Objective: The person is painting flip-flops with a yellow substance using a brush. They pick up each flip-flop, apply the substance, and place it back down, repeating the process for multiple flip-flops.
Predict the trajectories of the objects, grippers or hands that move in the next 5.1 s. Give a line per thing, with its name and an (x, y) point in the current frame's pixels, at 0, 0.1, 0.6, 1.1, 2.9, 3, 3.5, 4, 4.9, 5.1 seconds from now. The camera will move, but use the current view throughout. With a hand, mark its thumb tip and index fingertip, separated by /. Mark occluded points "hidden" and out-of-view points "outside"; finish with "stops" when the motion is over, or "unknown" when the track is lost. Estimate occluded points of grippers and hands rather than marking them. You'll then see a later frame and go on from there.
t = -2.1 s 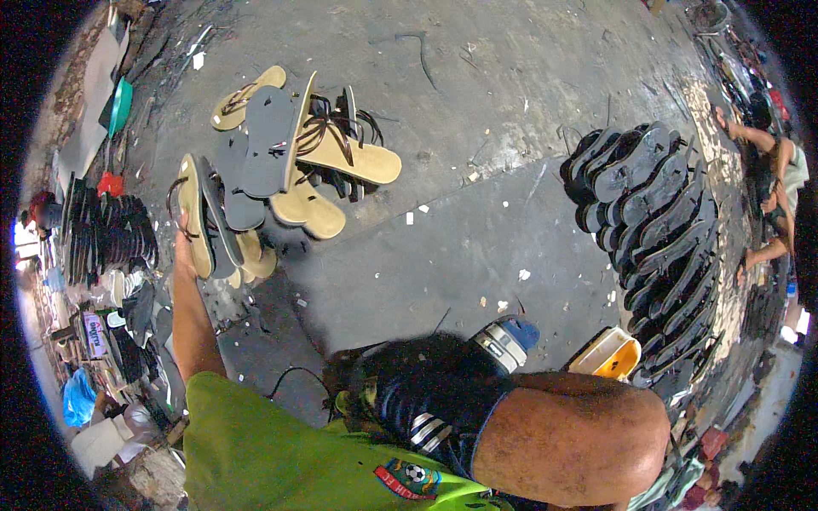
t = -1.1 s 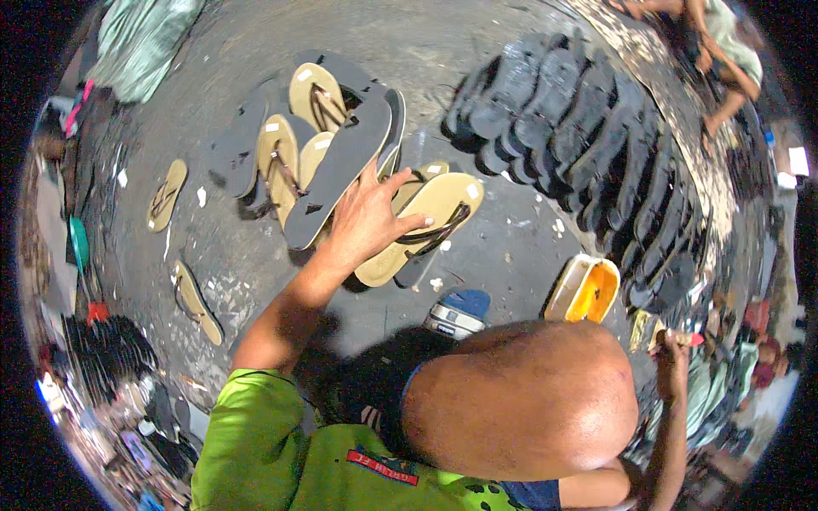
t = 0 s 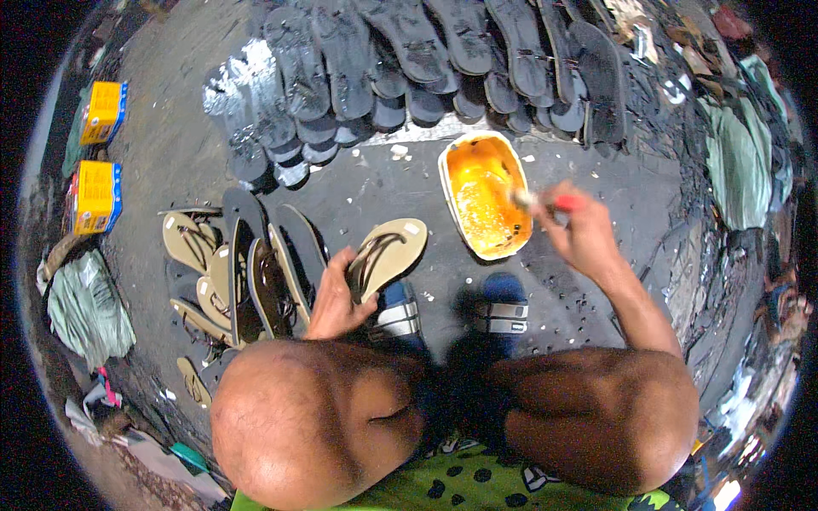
paintbrush with red-tipped handle: (543, 201) (557, 221) (551, 223) (575, 129) (596, 138) (645, 113) (525, 173) (646, 181) (588, 193) (556, 231)
tan flip-flop with grey sole: (382, 261) (392, 260) (394, 249) (401, 38) (463, 130) (494, 168) (457, 65) outside hidden hidden
left hand: (372, 297)/(354, 256) (385, 298)/(371, 269) (397, 279)/(375, 243) (375, 43)/(415, 47) (430, 151)/(469, 137) (448, 160)/(477, 143) (397, 51)/(469, 65) outside (342, 278)/(310, 271) (341, 277)/(318, 265)
right hand: (544, 207)/(551, 201) (550, 228)/(560, 225) (549, 232)/(557, 228) (554, 128)/(545, 119) (549, 107)/(548, 94) (556, 90)/(567, 70) (497, 167)/(499, 143) (624, 169)/(621, 165) (545, 200)/(552, 186) (542, 234)/(546, 231)

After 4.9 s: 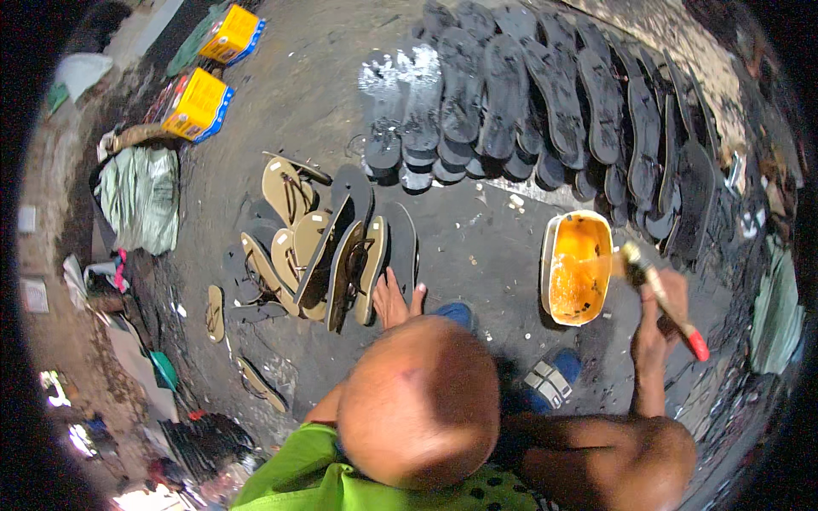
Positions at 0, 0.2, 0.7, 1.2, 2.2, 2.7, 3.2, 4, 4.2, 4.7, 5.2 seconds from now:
paintbrush with red-tipped handle: (661, 296) (621, 319) (612, 326) (610, 334) (660, 258) (650, 298) (618, 319) (689, 245) (681, 220) (697, 290) (584, 273)
tan flip-flop with grey sole: (399, 249) (399, 249) (431, 259) (501, 327) (647, 172) (641, 151) (628, 152) (623, 212) (626, 185) (649, 66) (660, 74)
left hand: (419, 287)/(392, 268) (417, 285)/(400, 266) (418, 305)/(400, 277) (461, 337)/(466, 308) (583, 161)/(601, 154) (578, 145)/(595, 136) (569, 123)/(603, 126) (589, 181)/(612, 195) (601, 151)/(622, 177) (653, 34)/(645, 47) (602, 69)/(585, 67)
right hand: (627, 290)/(636, 281) (609, 318)/(613, 317) (602, 331)/(609, 327) (597, 333)/(603, 328) (635, 243)/(639, 231) (619, 284)/(632, 265) (592, 322)/(598, 301) (665, 232)/(677, 213) (655, 216)/(661, 205) (684, 276)/(684, 272) (588, 275)/(598, 261)

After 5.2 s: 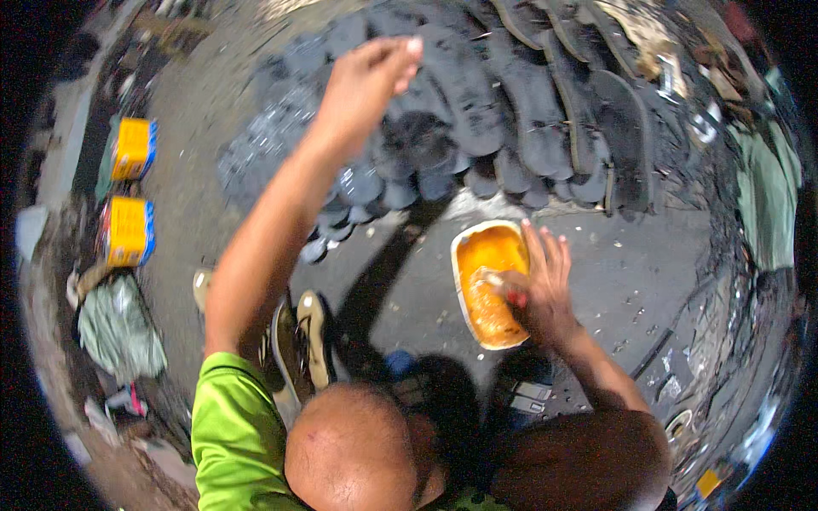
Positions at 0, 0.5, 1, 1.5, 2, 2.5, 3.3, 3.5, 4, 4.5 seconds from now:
paintbrush with red-tipped handle: (504, 286) (564, 327) (537, 325) (581, 334) (559, 302) (521, 366) (577, 311) (616, 279) (559, 288) (658, 265)
tan flip-flop with grey sole: (314, 335) (314, 335) (389, 340) (325, 306) (383, 180) (349, 241) (437, 258) (488, 319) (449, 175) outside
left hand: (417, 53)/(410, 56) (344, 354)/(306, 339) (391, 355)/(371, 333) (337, 321)/(335, 291) (334, 207)/(412, 160) (292, 244)/(390, 171) (423, 279)/(460, 240) (457, 289)/(487, 268) (395, 165)/(468, 168) outside
right hand: (509, 286)/(516, 265) (549, 329)/(554, 321) (529, 338)/(546, 327) (537, 342)/(545, 326) (494, 307)/(493, 284) (472, 376)/(475, 350) (534, 291)/(536, 267) (546, 274)/(568, 252) (522, 282)/(526, 257) (651, 257)/(645, 243)

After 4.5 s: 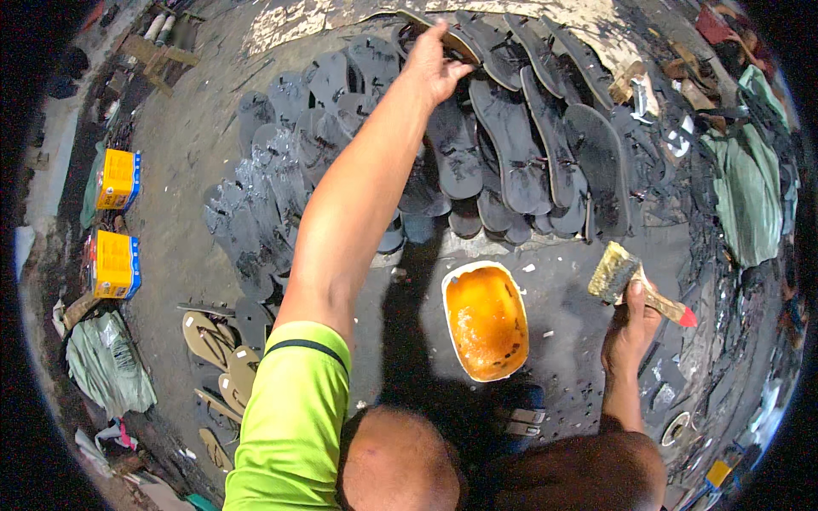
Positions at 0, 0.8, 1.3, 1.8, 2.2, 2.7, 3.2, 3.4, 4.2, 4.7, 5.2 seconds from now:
paintbrush with red-tipped handle: (643, 290) (541, 337) (556, 353) (586, 337) (544, 334) (520, 409) (633, 309) (579, 367) (482, 394) (605, 317) (510, 315)
tan flip-flop with grey sole: hidden (254, 356) (387, 339) (352, 288) (391, 220) (349, 270) (451, 292) (450, 289) (384, 242) (379, 37) (384, 48)
left hand: (445, 21)/(454, 33) (263, 385)/(261, 381) (387, 373)/(361, 349) (360, 310)/(372, 281) (358, 268)/(425, 234) (319, 313)/(394, 238) (428, 336)/(452, 285) (426, 328)/(464, 295) (327, 223)/(405, 209) (359, 39)/(391, 43) (291, 341)/(256, 334)
right hand: (636, 283)/(629, 270) (533, 345)/(544, 336) (536, 362)/(547, 358) (558, 343)/(554, 325) (496, 336)/(494, 317) (468, 411)/(467, 395) (559, 306)/(570, 286) (521, 353)/(536, 332) (453, 402)/(449, 383) (582, 317)/(581, 305) (505, 319)/(512, 304)

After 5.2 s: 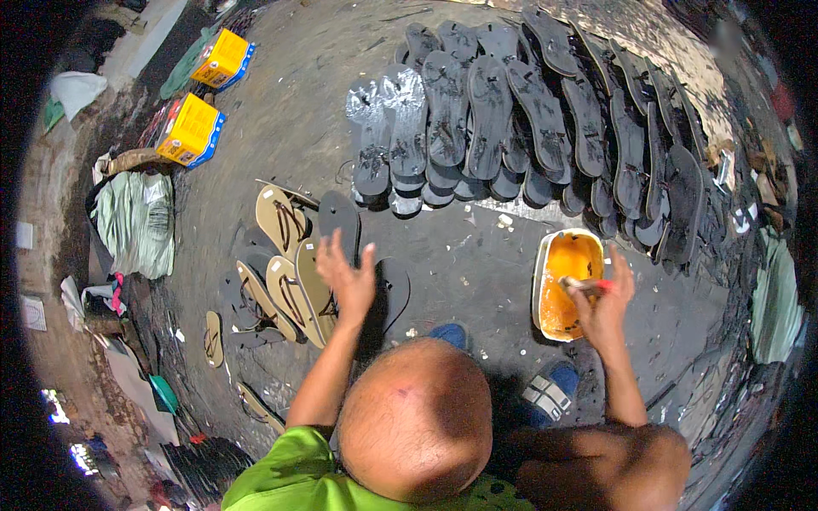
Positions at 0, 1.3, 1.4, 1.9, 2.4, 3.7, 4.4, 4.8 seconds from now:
paintbrush with red-tipped handle: (585, 285) (602, 338) (606, 340) (650, 289) (673, 279) (669, 266) (639, 311) (668, 303)
tan flip-flop with grey sole: (339, 230) (481, 293) (484, 286) (521, 149) (569, 160) (583, 247) (506, 125) (510, 29)
left hand: (370, 249)/(337, 229) (475, 322)/(465, 286) (473, 316)/(465, 281) (508, 147)/(536, 156) (561, 166)/(591, 169) (577, 240)/(587, 239) (483, 116)/(533, 133) (496, 31)/(521, 56)
right hand: (580, 287)/(589, 276) (590, 340)/(597, 337) (592, 341)/(599, 339) (628, 280)/(619, 275) (637, 251)/(642, 237) (650, 246)/(660, 232) (600, 307)/(603, 291) (659, 291)/(659, 283)

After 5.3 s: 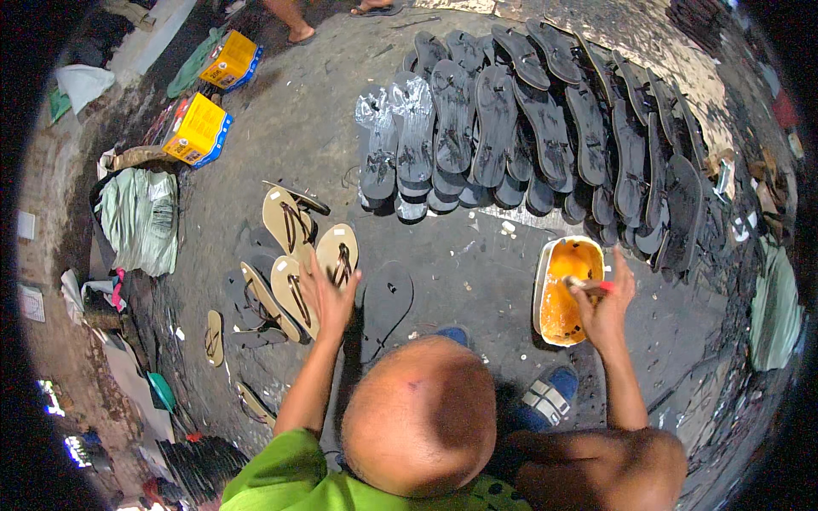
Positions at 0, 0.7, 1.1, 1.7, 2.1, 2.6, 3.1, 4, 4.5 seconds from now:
paintbrush with red-tipped handle: (588, 286) (624, 343) (604, 336) (617, 259) (633, 258) (621, 319) (708, 248) (726, 257) (647, 265)
tan flip-flop with grey sole: (336, 259) (326, 262) (463, 309) (542, 148) (550, 160) (535, 148) (583, 232) (581, 247) (565, 237)
left hand: (361, 274)/(316, 250) (346, 301)/(308, 269) (452, 350)/(448, 312) (539, 151)/(557, 160) (535, 173)/(573, 173) (522, 176)/(559, 168) (581, 251)/(586, 233) (569, 224)/(599, 241) (556, 215)/(593, 234)
right hand: (588, 287)/(600, 270) (604, 345)/(612, 339) (599, 339)/(607, 336) (599, 253)/(592, 245) (609, 248)/(607, 239) (582, 309)/(589, 287) (671, 219)/(676, 212) (691, 234)/(698, 224) (625, 262)/(634, 253)

